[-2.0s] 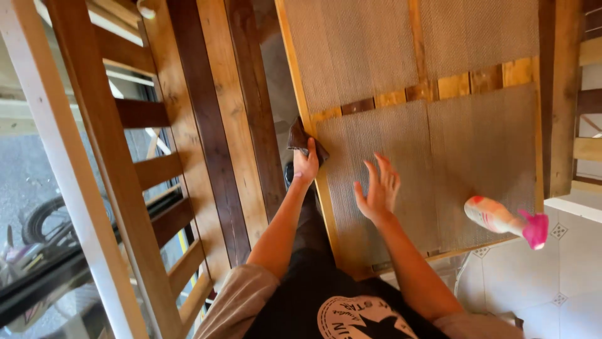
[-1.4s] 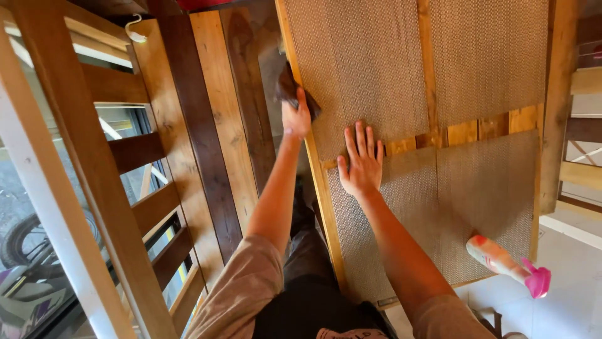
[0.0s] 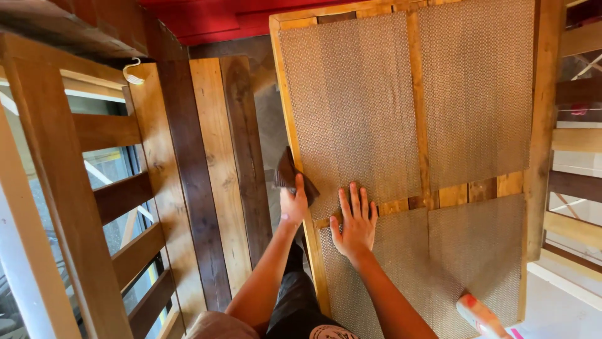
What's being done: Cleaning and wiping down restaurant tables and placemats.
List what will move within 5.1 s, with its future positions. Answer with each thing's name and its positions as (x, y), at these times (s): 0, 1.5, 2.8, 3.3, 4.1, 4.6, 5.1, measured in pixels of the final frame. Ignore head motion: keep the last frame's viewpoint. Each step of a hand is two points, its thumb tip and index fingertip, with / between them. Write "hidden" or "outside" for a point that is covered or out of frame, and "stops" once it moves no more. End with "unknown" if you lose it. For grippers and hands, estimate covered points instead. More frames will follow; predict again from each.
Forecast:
dark brown cleaning cloth: (291, 176) (302, 238) (274, 35) (288, 111) (311, 247) (307, 290) (298, 294)
left hand: (299, 173)/(292, 160) (311, 240)/(305, 233) (277, 28)/(266, 38) (288, 122)/(275, 93) (316, 256)/(314, 248) (314, 293)/(308, 290) (307, 296)/(298, 293)
right hand: (333, 216)/(343, 187) (331, 218)/(341, 191) (338, 224)/(348, 196) (338, 225)/(347, 197) (337, 225)/(348, 214) (360, 262)/(367, 251) (354, 320)/(370, 304)

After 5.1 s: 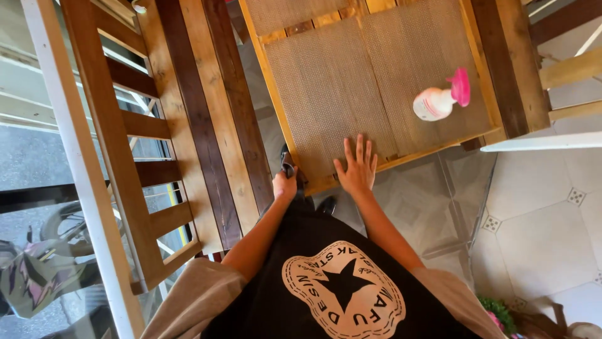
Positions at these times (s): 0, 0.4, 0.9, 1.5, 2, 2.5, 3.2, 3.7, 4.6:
dark brown cleaning cloth: (290, 170) (288, 169) (336, 167) (420, 158) (468, 182) (505, 179) (503, 187) (478, 180) (551, 168)
left hand: (296, 167)/(291, 174) (290, 166)/(284, 172) (329, 172)/(329, 154) (385, 142)/(377, 141) (449, 167)/(438, 161) (494, 175)/(499, 180) (494, 177)/(493, 153) (487, 179)/(483, 166) (535, 165)/(529, 151)
right hand: (335, 161)/(346, 138) (335, 161)/(346, 139) (367, 160)/(359, 148) (466, 177)/(467, 146) (505, 174)/(501, 183) (551, 193)/(565, 187) (513, 183)/(511, 170) (502, 172)/(494, 162) (592, 158)/(558, 143)

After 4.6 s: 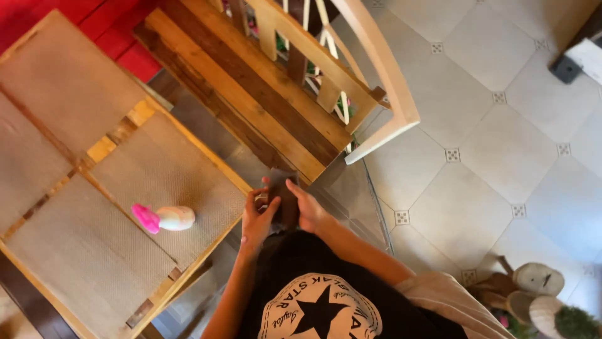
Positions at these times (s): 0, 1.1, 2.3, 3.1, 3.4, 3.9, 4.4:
dark brown cleaning cloth: (282, 197) (264, 200) (276, 200) (208, 131) (231, 147) (263, 174) (240, 147)
left hand: (277, 200)/(269, 190) (276, 234)/(240, 205) (282, 232)/(250, 202) (289, 225)/(257, 197) (290, 224)/(258, 197) (294, 224)/(258, 197) (274, 184)/(250, 170)
right hand: (287, 180)/(266, 181) (261, 208)/(256, 197) (276, 205)/(271, 200) (206, 136)/(213, 136) (233, 151)/(242, 161) (263, 179)/(260, 169) (239, 152)/(237, 145)

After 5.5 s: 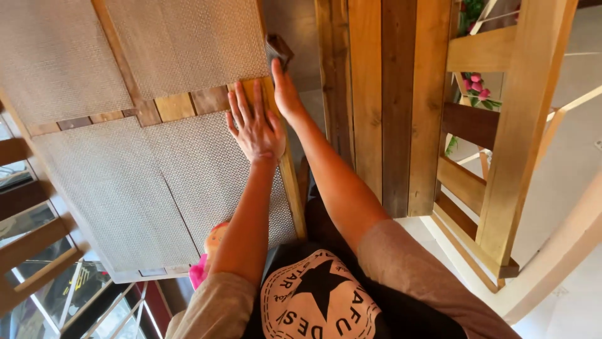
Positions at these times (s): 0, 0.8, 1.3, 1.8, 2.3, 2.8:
dark brown cleaning cloth: (278, 52) (289, 19) (298, 40) (305, 59) (311, 76) (292, 11)
left hand: (272, 112)/(255, 82) (289, 116)/(256, 78) (301, 122)/(268, 82) (300, 116)/(269, 80) (293, 112)/(268, 74) (292, 110)/(270, 70)
right hand: (279, 62)/(270, 56) (287, 27)/(297, 2) unknown

